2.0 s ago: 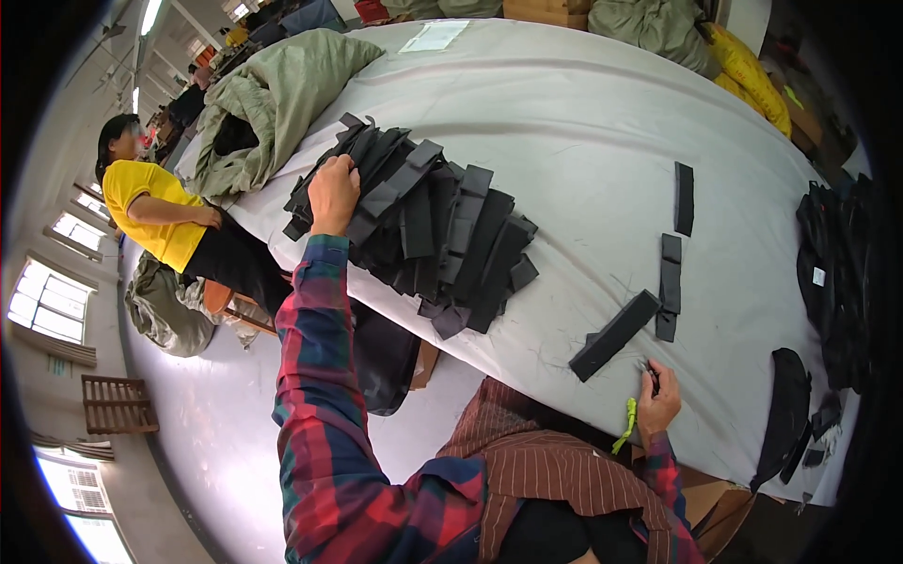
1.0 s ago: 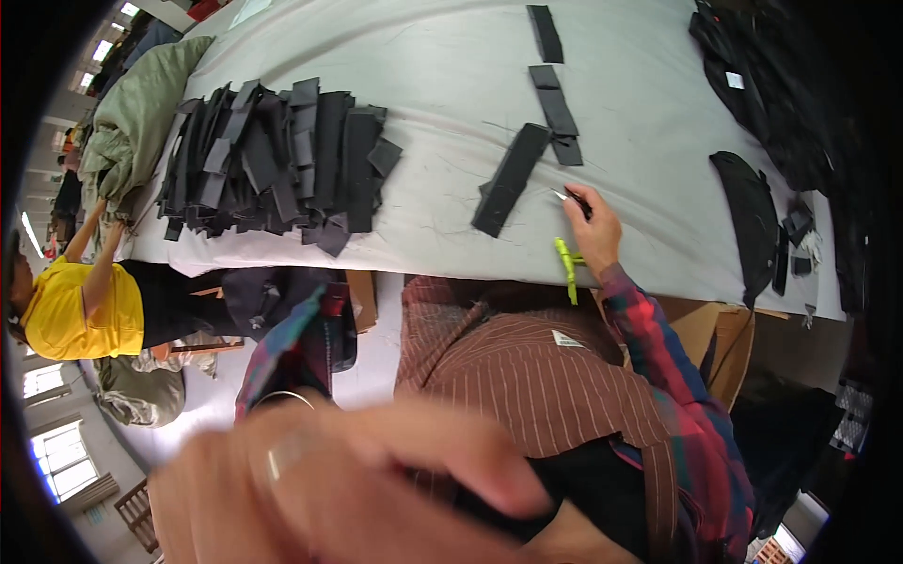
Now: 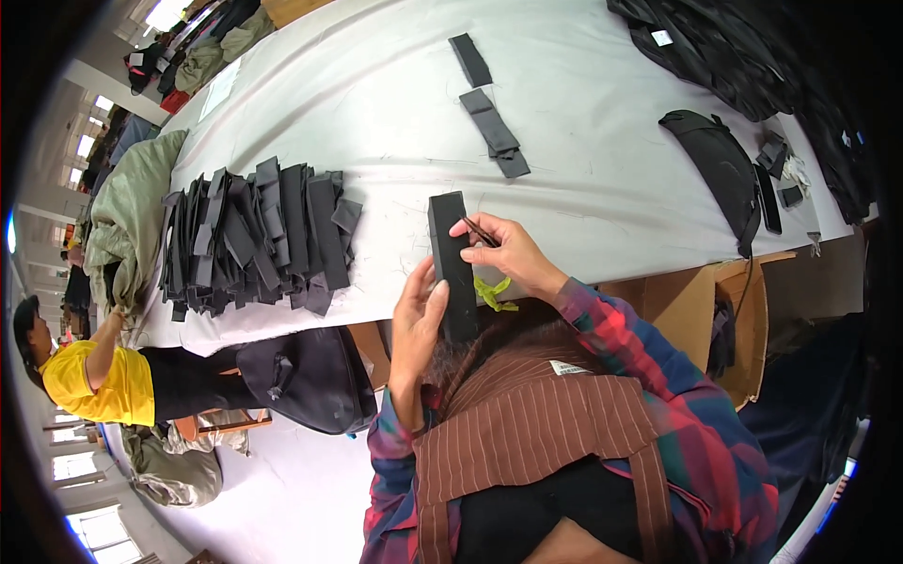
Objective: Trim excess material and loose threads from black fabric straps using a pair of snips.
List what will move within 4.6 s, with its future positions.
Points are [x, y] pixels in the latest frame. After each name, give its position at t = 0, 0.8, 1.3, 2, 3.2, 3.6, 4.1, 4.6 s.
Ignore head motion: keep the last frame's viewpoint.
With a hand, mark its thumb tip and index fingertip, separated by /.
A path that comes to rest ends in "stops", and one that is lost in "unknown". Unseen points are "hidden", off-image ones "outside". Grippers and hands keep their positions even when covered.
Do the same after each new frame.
black fabric strap: [453, 265] [458, 312] [481, 301] [453, 296] [403, 277] [438, 281] [456, 285] [456, 287]
thread snips with neon green ribbon: [478, 233] [478, 243] [505, 244] [499, 214] [466, 270] [461, 268] [467, 244] [468, 246]
left hand: [440, 285]/[432, 261] [427, 299]/[471, 306] [459, 289]/[485, 294] [395, 313]/[447, 291] [425, 300]/[394, 273] [453, 306]/[431, 277] [459, 314]/[438, 284] [457, 316]/[442, 285]
right hand: [463, 255]/[453, 236] [477, 246]/[471, 237] [481, 256]/[478, 236] [477, 225]/[479, 227] [463, 283]/[455, 255] [464, 276]/[455, 261] [474, 248]/[466, 236] [477, 249]/[468, 242]

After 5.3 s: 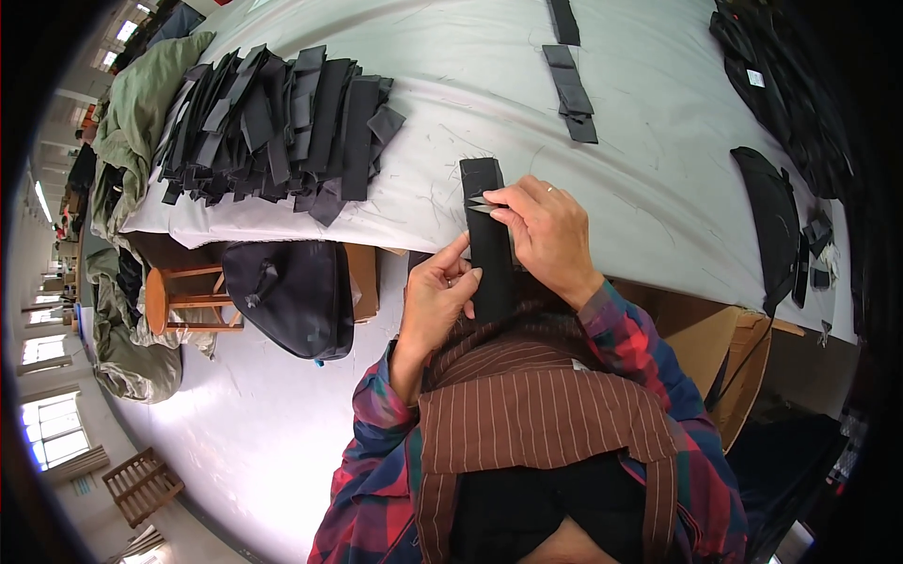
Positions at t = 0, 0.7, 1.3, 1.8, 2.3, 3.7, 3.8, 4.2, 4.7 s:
black fabric strap: [488, 240] [459, 216] [452, 232] [455, 224] [470, 236] [492, 249] [494, 243] [445, 222] [444, 223]
thread snips with neon green ribbon: [492, 206] [506, 238] [499, 259] [507, 243] [527, 202] [531, 180] [532, 178] [512, 259] [504, 271]
left hand: [480, 274]/[472, 232] [462, 272]/[453, 215] [464, 251]/[443, 214] [472, 259]/[443, 210] [468, 269]/[469, 234] [480, 266]/[493, 255] [482, 257]/[498, 250] [446, 236]/[450, 248] [445, 239]/[450, 254]
right hand: [501, 209]/[496, 197] [503, 240]/[494, 223] [490, 270]/[479, 244] [495, 246]/[500, 237] [509, 212]/[510, 213] [502, 201]/[498, 211] [501, 198]/[500, 202] [509, 269]/[507, 240] [505, 278]/[501, 267]

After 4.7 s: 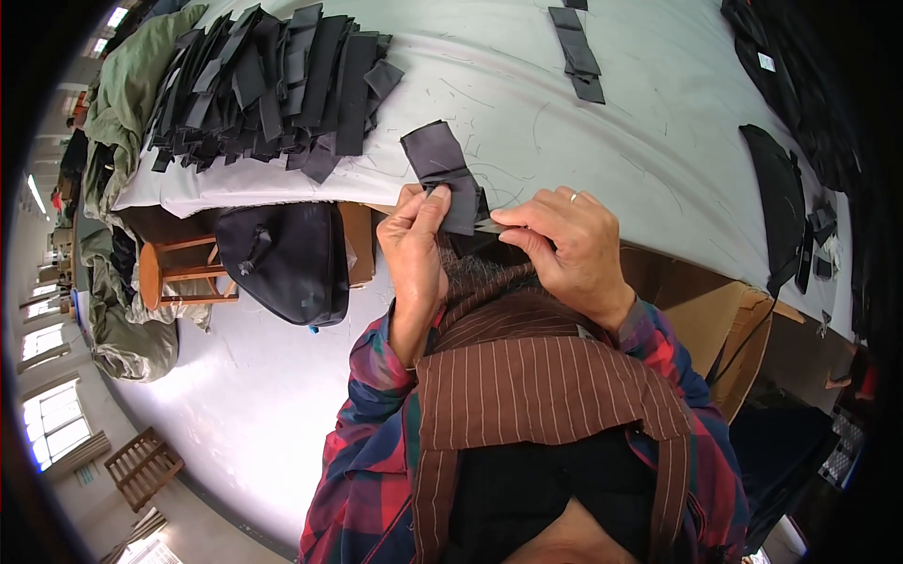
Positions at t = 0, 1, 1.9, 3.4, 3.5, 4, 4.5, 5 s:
black fabric strap: [444, 176] [444, 175] [443, 176] [460, 177] [474, 183] [462, 252] [462, 259] [443, 281]
thread snips with neon green ribbon: [508, 226] [508, 224] [509, 224] [505, 223] [542, 175] [512, 174] [510, 175] [513, 192]
left hand: [445, 193]/[451, 208] [444, 193]/[452, 209] [443, 192]/[452, 199] [444, 192]/[455, 213] [450, 189]/[444, 186] [457, 187]/[463, 179] [467, 196]/[479, 183] [475, 218]/[491, 207]
right hand: [509, 234]/[505, 221] [509, 232]/[504, 217] [508, 231]/[509, 221] [495, 210]/[488, 197] [502, 181]/[499, 172] [509, 181]/[504, 156] [512, 177]/[502, 162] [520, 194]/[508, 183]

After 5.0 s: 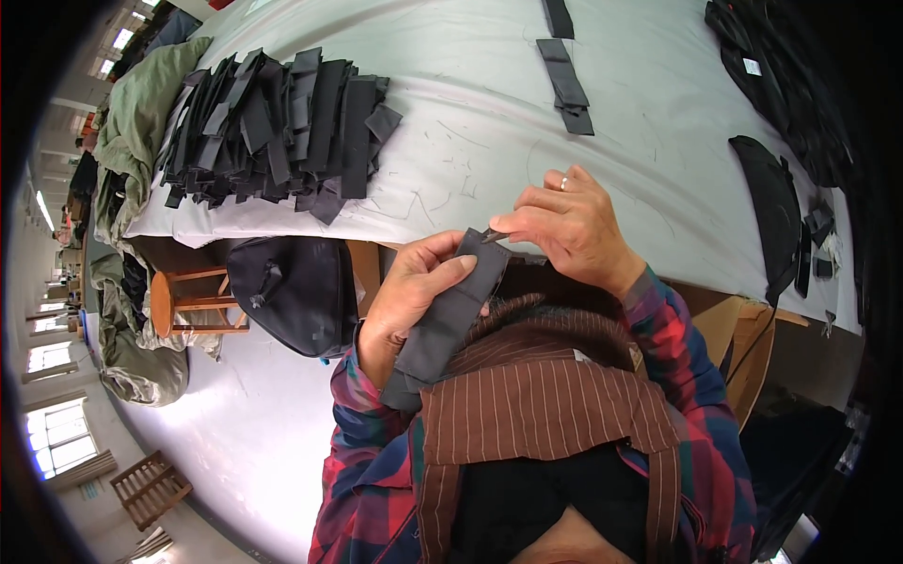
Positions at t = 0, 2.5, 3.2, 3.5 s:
black fabric strap: [446, 316] [461, 290] [434, 154] [489, 142]
thread snips with neon green ribbon: [506, 231] [516, 226] [661, 157] [661, 157]
left hand: [472, 257]/[487, 246] [460, 230]/[469, 217] [393, 167]/[366, 131] [426, 122]/[417, 78]

